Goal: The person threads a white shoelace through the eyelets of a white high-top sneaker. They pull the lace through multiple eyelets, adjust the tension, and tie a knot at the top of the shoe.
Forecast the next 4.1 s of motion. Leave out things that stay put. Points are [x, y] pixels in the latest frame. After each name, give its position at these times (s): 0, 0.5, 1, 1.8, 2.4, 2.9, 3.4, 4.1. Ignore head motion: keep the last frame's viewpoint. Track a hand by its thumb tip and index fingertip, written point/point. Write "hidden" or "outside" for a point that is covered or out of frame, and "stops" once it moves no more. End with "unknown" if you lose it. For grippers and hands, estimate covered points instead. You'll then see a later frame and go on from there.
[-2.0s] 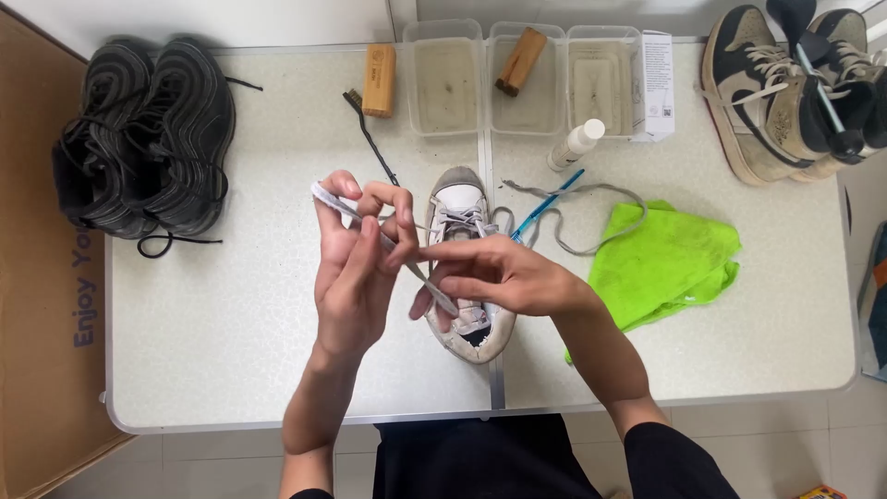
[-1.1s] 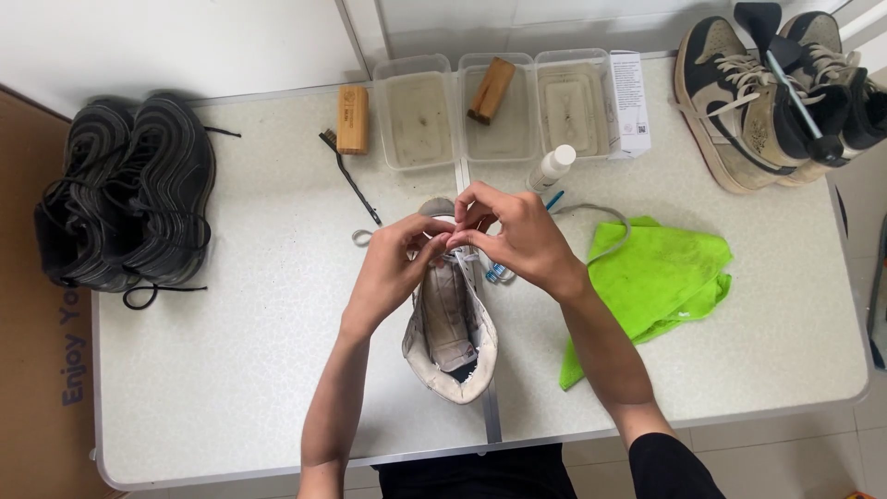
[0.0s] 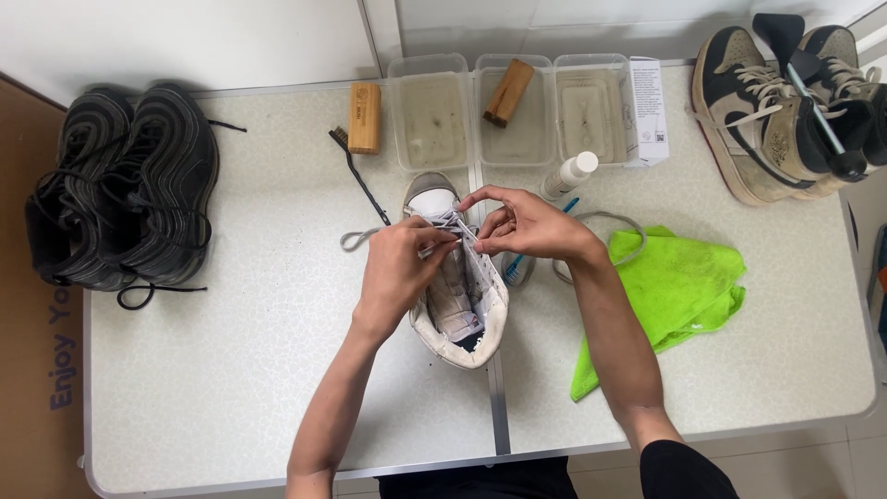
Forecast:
greyish-white shoelace: [457, 233] [466, 229] [478, 237] [524, 223] [620, 247] [494, 240] [526, 243] [537, 265]
left hand: [452, 248]/[458, 242] [459, 242]/[468, 212] [462, 244]/[472, 203] [429, 244]/[433, 207] [434, 241]/[419, 244] stops
right hand: [477, 250]/[459, 209] [479, 250]/[459, 206] [484, 239]/[478, 230] [581, 204]/[578, 201] outside [492, 244]/[494, 232] [532, 241]/[527, 241] [545, 162]/[546, 161]

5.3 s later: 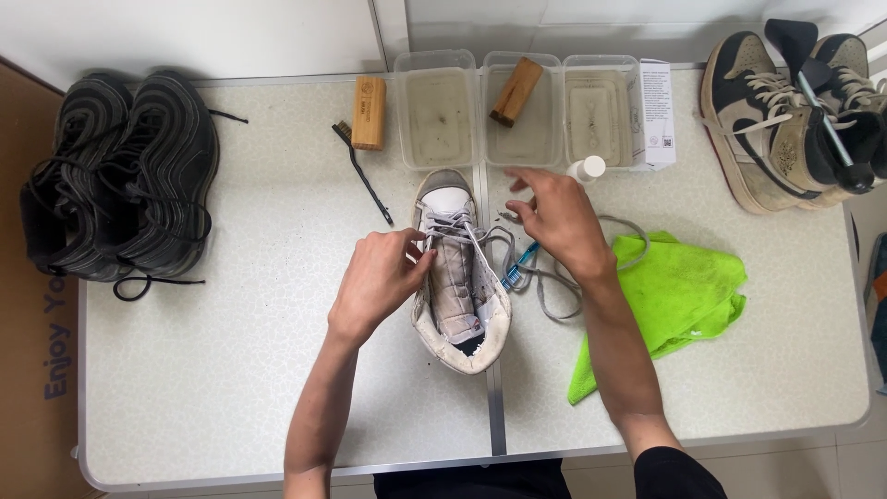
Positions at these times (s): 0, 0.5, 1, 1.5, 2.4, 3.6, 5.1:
greyish-white shoelace: [534, 270] [531, 262] [556, 255] [557, 258] [559, 258] [561, 260] [453, 234]
left hand: [429, 254]/[424, 241] [432, 252]/[425, 250] [428, 249]/[420, 246] [422, 252]/[422, 248] [419, 255]/[424, 245] [425, 264]/[419, 250] [441, 239]/[439, 226]
right hand: [514, 203]/[505, 171] [508, 205]/[511, 199] [441, 247]/[436, 243] [432, 250]/[436, 248] [434, 253]/[447, 233] [436, 251]/[429, 236] [444, 240]/[446, 225]

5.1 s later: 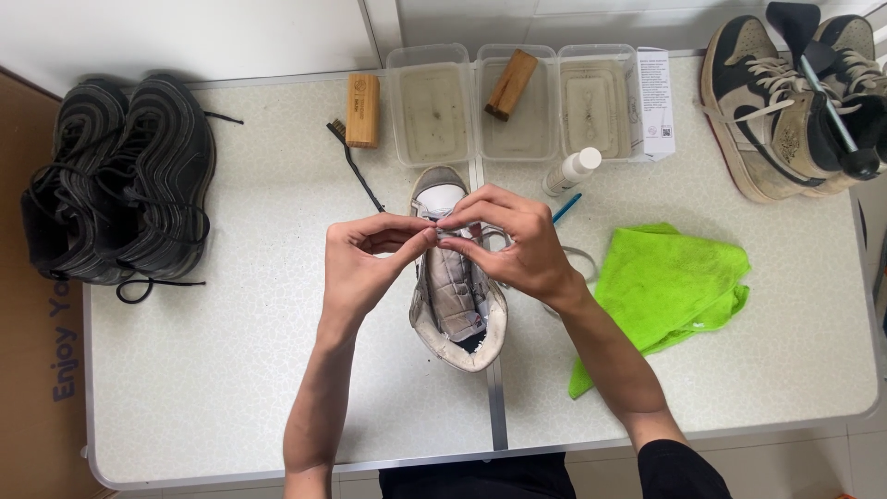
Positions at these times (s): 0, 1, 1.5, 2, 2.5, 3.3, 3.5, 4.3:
greyish-white shoelace: [446, 231] [446, 238] [446, 238] [450, 237] [448, 235] [557, 254] stops
left hand: [435, 237]/[433, 223] [450, 241]/[445, 244] [446, 247]/[436, 244] [433, 228]/[448, 245] [438, 238]/[442, 240] [420, 263]/[418, 234] [422, 265]/[418, 234] [408, 253]/[416, 243]
right hand: [438, 237]/[439, 223] [446, 243]/[445, 254] [447, 239]/[445, 243] [451, 244]/[453, 246] [449, 240]/[449, 240] [430, 248]/[430, 244] stops

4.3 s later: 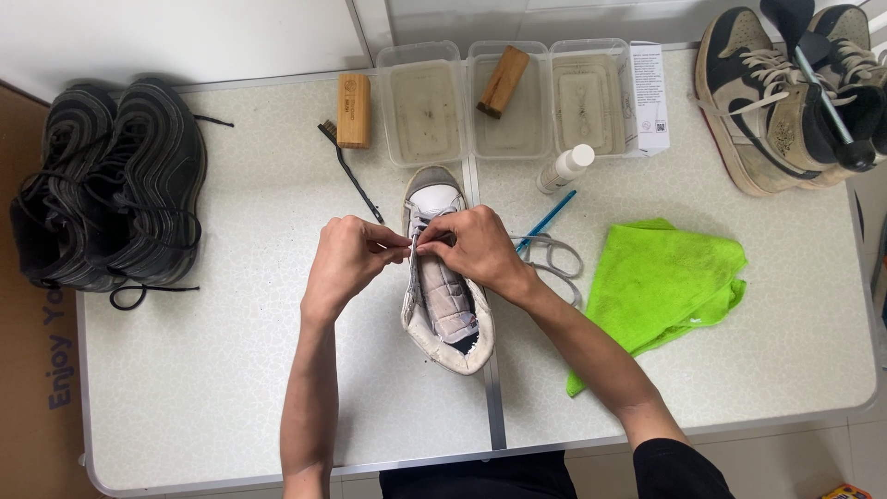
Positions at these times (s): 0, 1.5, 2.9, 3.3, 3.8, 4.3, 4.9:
greyish-white shoelace: [549, 254] [550, 253] [438, 238] [434, 239] [550, 254] stops

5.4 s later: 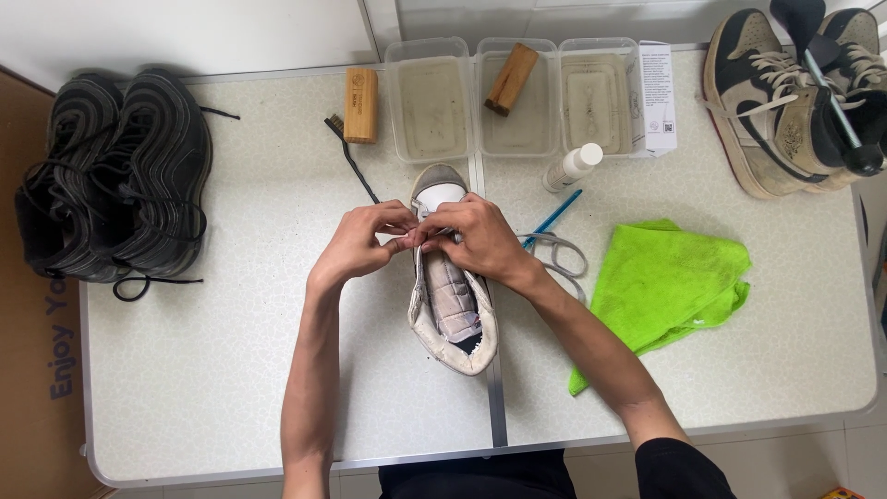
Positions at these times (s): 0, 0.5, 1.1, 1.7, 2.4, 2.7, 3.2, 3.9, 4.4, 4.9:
greyish-white shoelace: [554, 252] [557, 254] [558, 253] [559, 253] [559, 254] [560, 254] [558, 255] [562, 256] [556, 255] [407, 247]
left hand: [418, 241]/[418, 239] [424, 253]/[420, 242] [418, 237]/[417, 240] [419, 237]/[414, 242] [425, 251]/[420, 238] [430, 246]/[425, 246] [431, 247]/[426, 247] [430, 257]/[424, 245] [421, 246]/[422, 245] [371, 224]/[373, 238]
right hand: [419, 249]/[419, 239] [419, 253]/[419, 236] [420, 253]/[416, 240] [417, 245]/[414, 251] [423, 248]/[418, 243] [429, 234]/[425, 248] [427, 233]/[424, 247] [425, 242]/[429, 244] [417, 249]/[415, 248] [417, 246]/[423, 257]

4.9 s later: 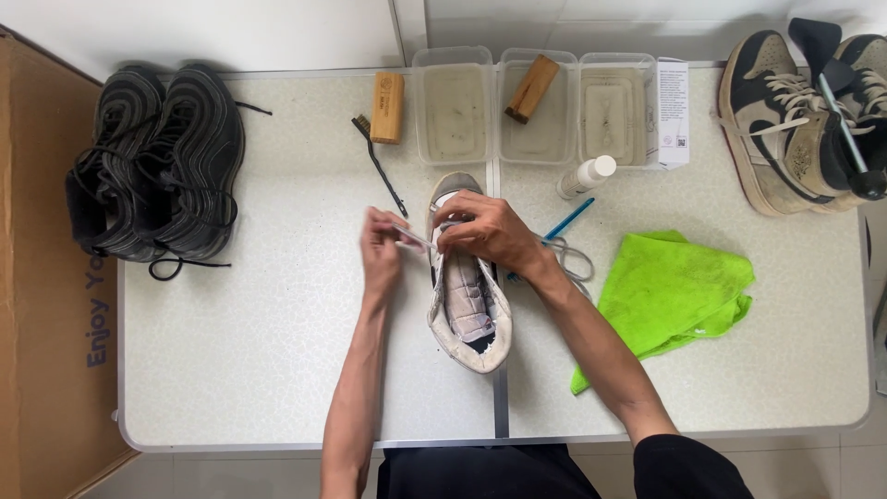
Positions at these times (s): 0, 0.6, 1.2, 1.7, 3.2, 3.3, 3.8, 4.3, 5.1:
greyish-white shoelace: [423, 241] [460, 239] [443, 237] [409, 281] [429, 316] [435, 317] [430, 318] [436, 323] [407, 311]
left hand: [391, 218]/[392, 231] [387, 228]/[382, 219] [430, 238]/[424, 250] [345, 254]/[360, 294] [423, 240]/[434, 285] [437, 242]/[441, 287] [425, 247]/[435, 292] [431, 252]/[440, 296] [395, 261]/[409, 301]
right hand: [434, 241]/[439, 252] [459, 259]/[454, 223] [456, 246]/[454, 230] [462, 247]/[455, 234] [478, 252]/[466, 227] stops

